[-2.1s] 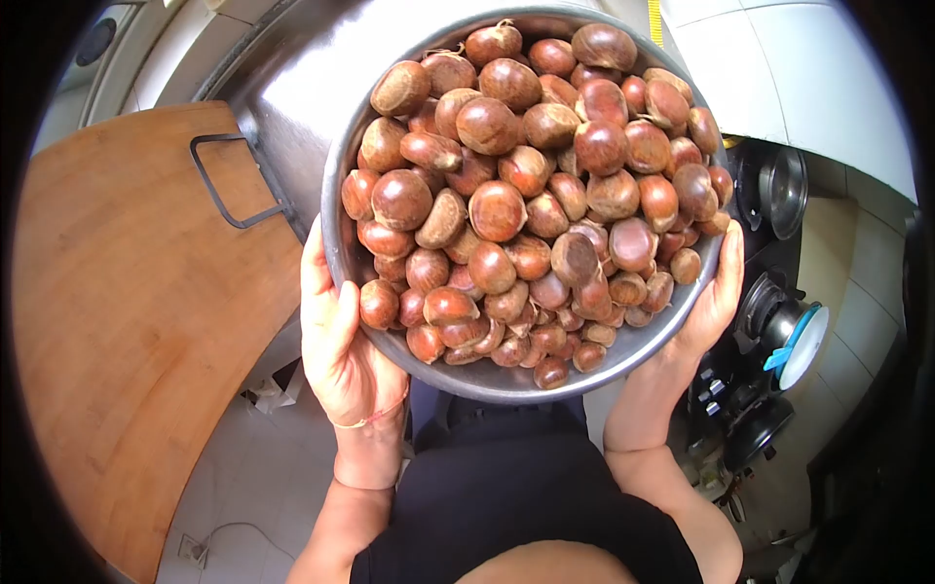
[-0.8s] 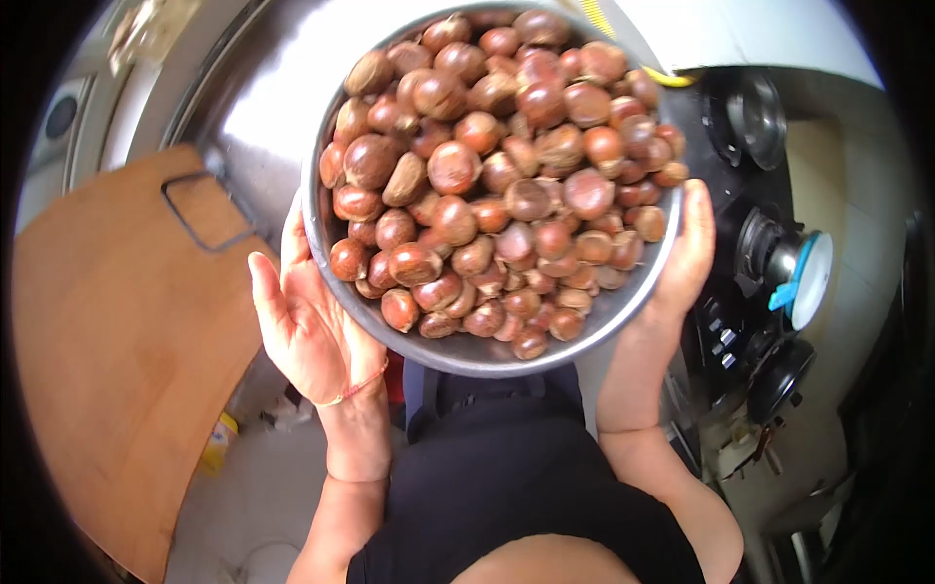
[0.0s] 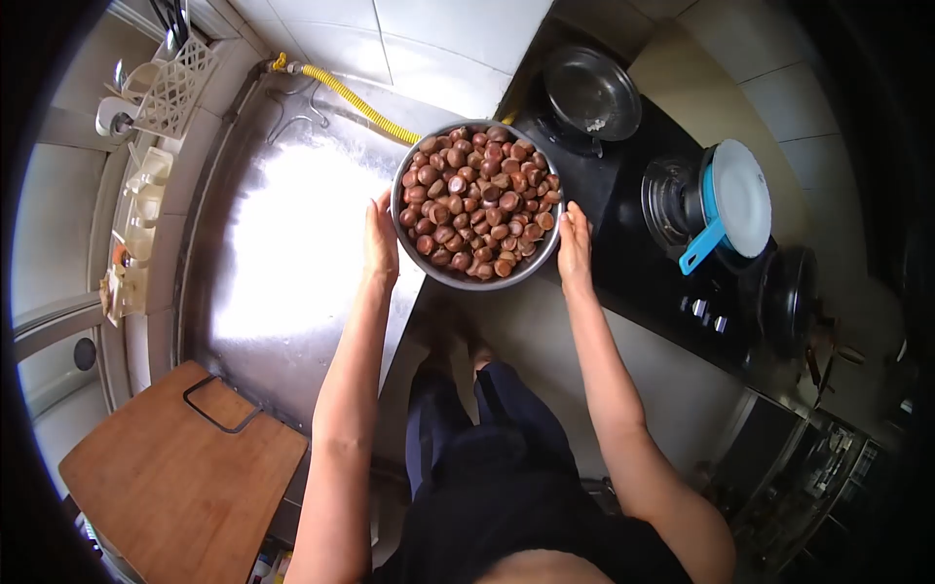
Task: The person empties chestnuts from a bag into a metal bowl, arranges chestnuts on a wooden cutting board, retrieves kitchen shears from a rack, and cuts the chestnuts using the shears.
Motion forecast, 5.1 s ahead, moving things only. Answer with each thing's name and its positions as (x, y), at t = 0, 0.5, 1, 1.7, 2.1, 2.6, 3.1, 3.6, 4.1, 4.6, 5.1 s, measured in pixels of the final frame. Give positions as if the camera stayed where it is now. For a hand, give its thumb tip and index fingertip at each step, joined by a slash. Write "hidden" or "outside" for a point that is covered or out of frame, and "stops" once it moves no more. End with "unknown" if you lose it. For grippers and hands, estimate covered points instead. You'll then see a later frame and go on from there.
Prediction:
wooden cutting board: (183, 474) (183, 474) (183, 474) (164, 420) (151, 505) (35, 277) (339, 237) (335, 304) (314, 306) (287, 312) (287, 312)
left hand: (366, 199)/(394, 185) (371, 373)/(380, 359) outside unknown
right hand: (560, 210)/(569, 200) (491, 188)/(505, 167) (491, 192)/(494, 166) (240, 496)/(230, 475) (169, 532)/(165, 494) unknown

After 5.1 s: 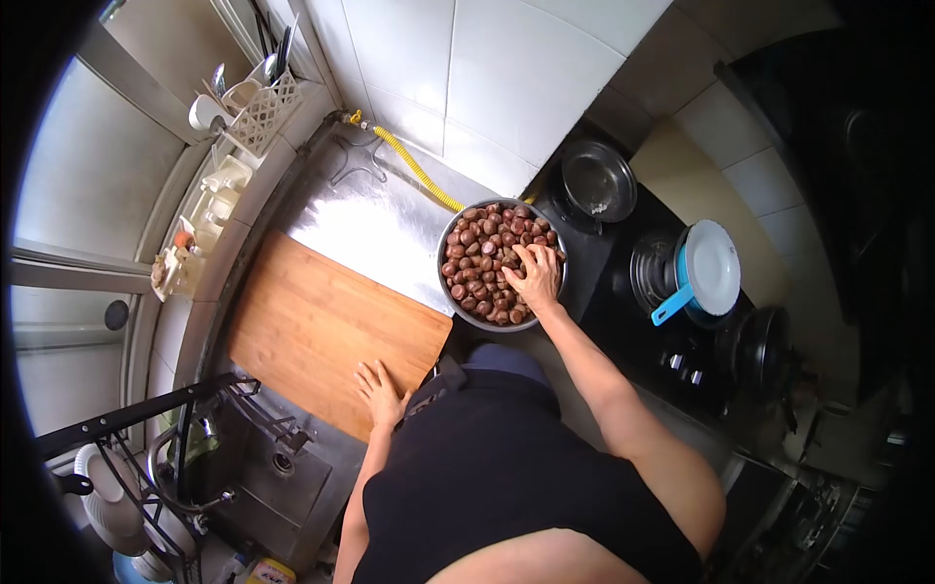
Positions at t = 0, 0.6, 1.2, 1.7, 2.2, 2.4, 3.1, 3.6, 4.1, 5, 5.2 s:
handful of chestnuts: hidden (526, 255) (545, 240) (433, 277) (274, 395) (257, 412) (245, 404) (240, 404) (342, 359) (336, 340) (329, 341)
left hand: (411, 388)/(376, 360) (499, 334)/(491, 275) (496, 314)/(487, 267) (385, 293)/(390, 265) (248, 399)/(237, 358) (232, 418)/(215, 375) (213, 425)/(198, 370) (211, 422)/(192, 375) (319, 351)/(327, 346) (335, 358)/(304, 353) (359, 352)/(319, 333)
right hand: (508, 268)/(518, 247) (511, 263)/(519, 249) (535, 237)/(544, 230) (446, 257)/(423, 253) (303, 328)/(256, 321) (288, 335)/(240, 325) (286, 317)/(238, 308) (279, 316)/(238, 306) (332, 323)/(327, 328) (361, 296)/(356, 300) (333, 271)/(325, 256)

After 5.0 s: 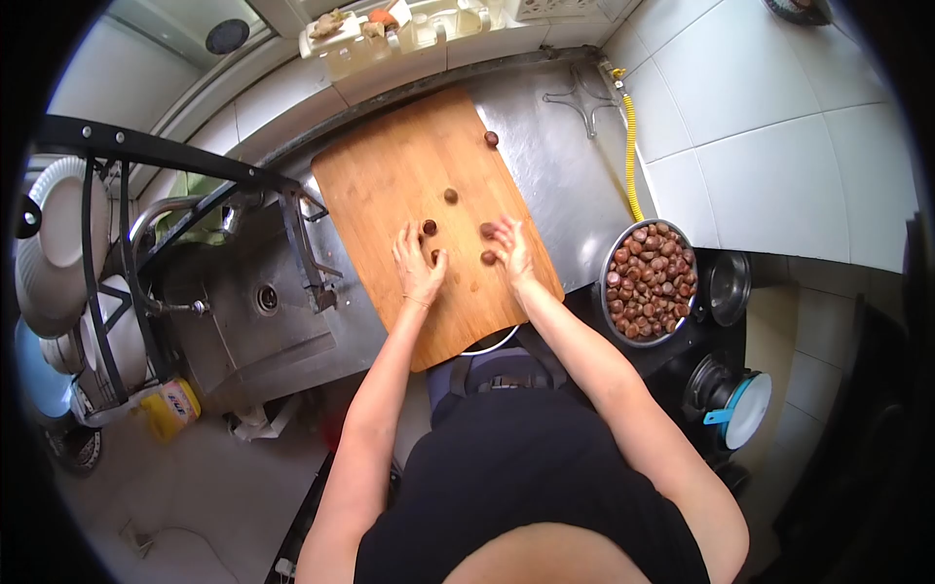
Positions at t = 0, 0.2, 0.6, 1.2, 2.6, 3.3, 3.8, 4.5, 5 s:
handful of chestnuts: (457, 237) (455, 234) (453, 235) (431, 245) (425, 255) stops
glass lid: hidden hidden hidden hidden (724, 531) (739, 532) (677, 581) (668, 521) (667, 520)
black wok: (715, 496) (715, 496) (715, 496) (715, 496) (715, 496) (715, 496) (715, 496) (715, 504) (722, 514)
left hand: (446, 253)/(417, 224) (476, 266)/(455, 220) (440, 261)/(438, 233) (442, 261)/(418, 221) (453, 339)/(480, 330) (561, 490)/(582, 479) (545, 483)/(554, 469) (698, 555)/(695, 550) (684, 570)/(684, 561)
right hand: (519, 218)/(499, 215) (509, 175)/(510, 155) (511, 124)/(506, 111) (436, 245)/(440, 215) (670, 530)/(679, 529) (745, 536)/(746, 534) (685, 581)/(684, 583) (671, 527)/(675, 527) (672, 531)/(679, 532)

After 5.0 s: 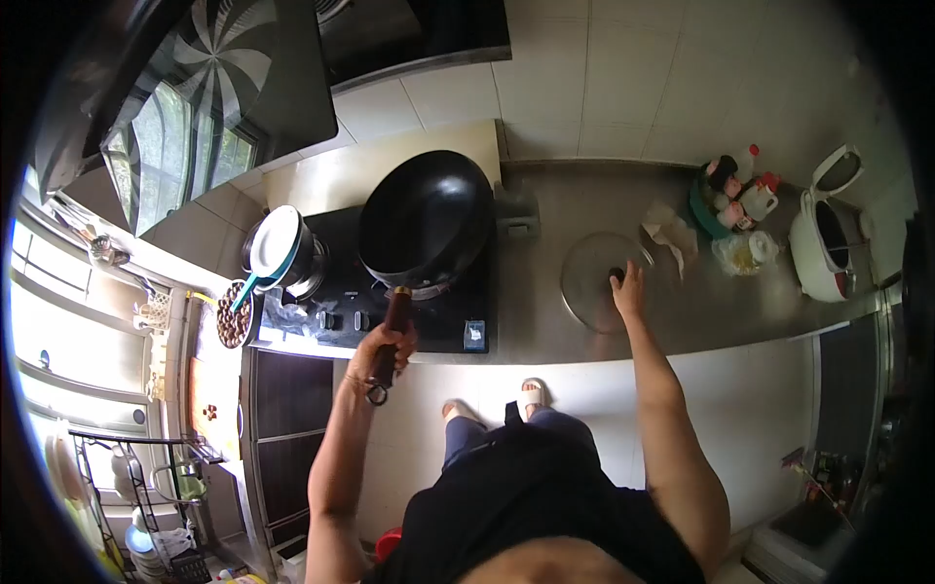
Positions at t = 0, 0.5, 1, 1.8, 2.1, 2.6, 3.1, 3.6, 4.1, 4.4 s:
black wok: (427, 220) (411, 221) (401, 232) (416, 239) (405, 230) (413, 235) (412, 232) (430, 238) hidden hidden
left hand: (397, 334)/(408, 325) (331, 330)/(347, 322) (305, 322)/(323, 315) (315, 314)/(317, 297) (311, 313)/(316, 294) (318, 321)/(324, 299) (323, 311)/(326, 299) (458, 381)/(460, 376) (689, 482)/(715, 482) (762, 503)/(779, 502)
right hand: (614, 278)/(629, 260) (643, 377)/(662, 362) (618, 415)/(635, 404) (581, 407)/(593, 389) (589, 408)/(600, 390) (591, 394)/(599, 375) (591, 357)/(596, 339) (570, 367)/(578, 348) (628, 502)/(639, 501) (651, 526)/(643, 522)

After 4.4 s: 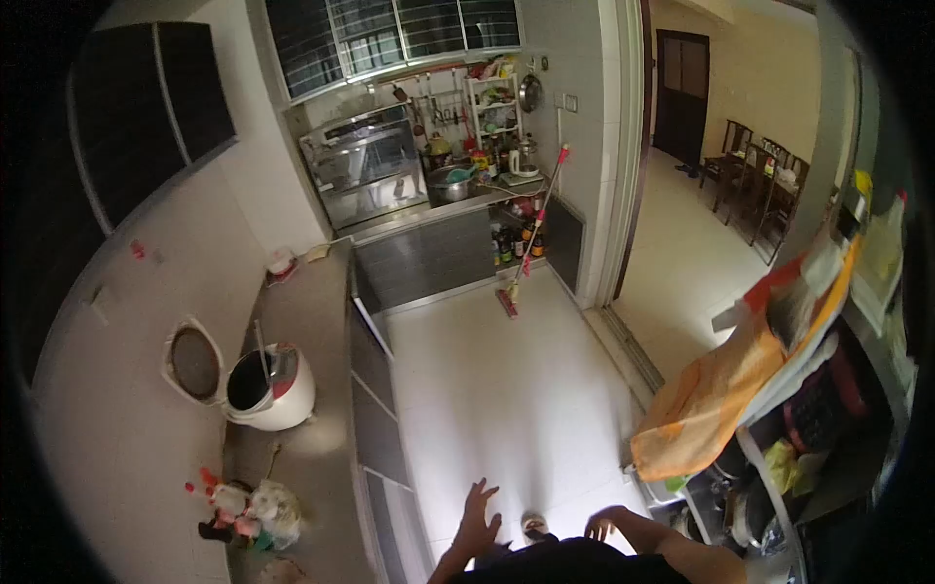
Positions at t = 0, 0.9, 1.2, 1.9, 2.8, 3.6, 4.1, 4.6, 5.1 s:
black-handled kitchen shears: hidden (446, 113) (446, 113) (441, 113) (440, 103) (454, 101) (458, 145) (458, 450) outside
left hand: (498, 516)/(496, 489) (449, 270)/(455, 276) (444, 233)/(445, 236) (432, 215)/(435, 221) (435, 208)/(438, 213) (462, 227)/(465, 232) (479, 288)/(484, 295) (553, 396)/(554, 403) (603, 493)/(605, 489)
right hand: (581, 534)/(580, 537) (531, 337)/(529, 339) (484, 227)/(482, 231) (441, 117)/(450, 115) (441, 103)/(449, 101) (461, 113)/(464, 99) (468, 166)/(472, 151) (431, 474)/(461, 494) outside

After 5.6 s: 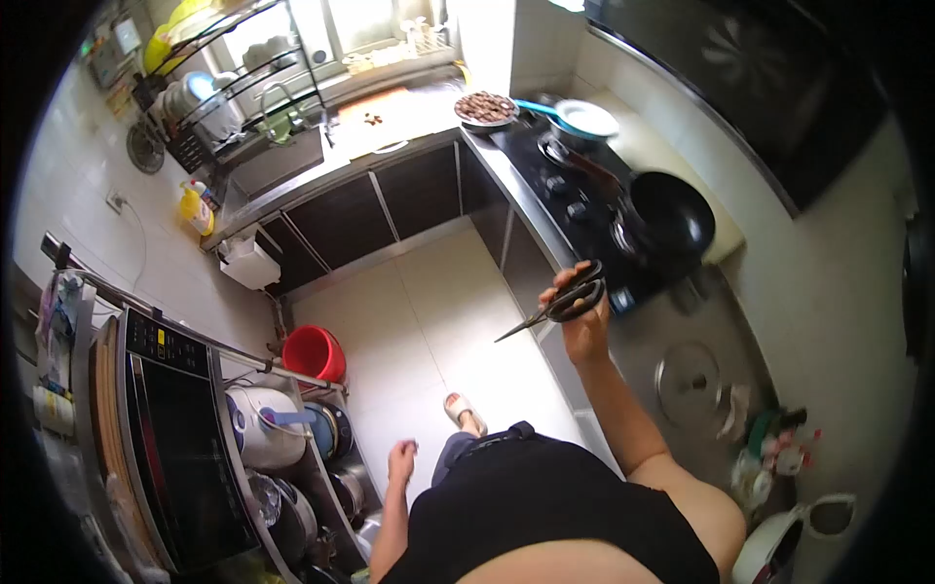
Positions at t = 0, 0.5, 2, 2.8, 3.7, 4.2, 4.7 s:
black-handled kitchen shears: (558, 307) (407, 231) (377, 123) stops
left hand: (413, 445)/(416, 444) (396, 233)/(380, 212) (376, 129)/(375, 118) stops
right hand: (586, 302)/(584, 266) (416, 220)/(419, 220) (386, 117)/(385, 113) stops

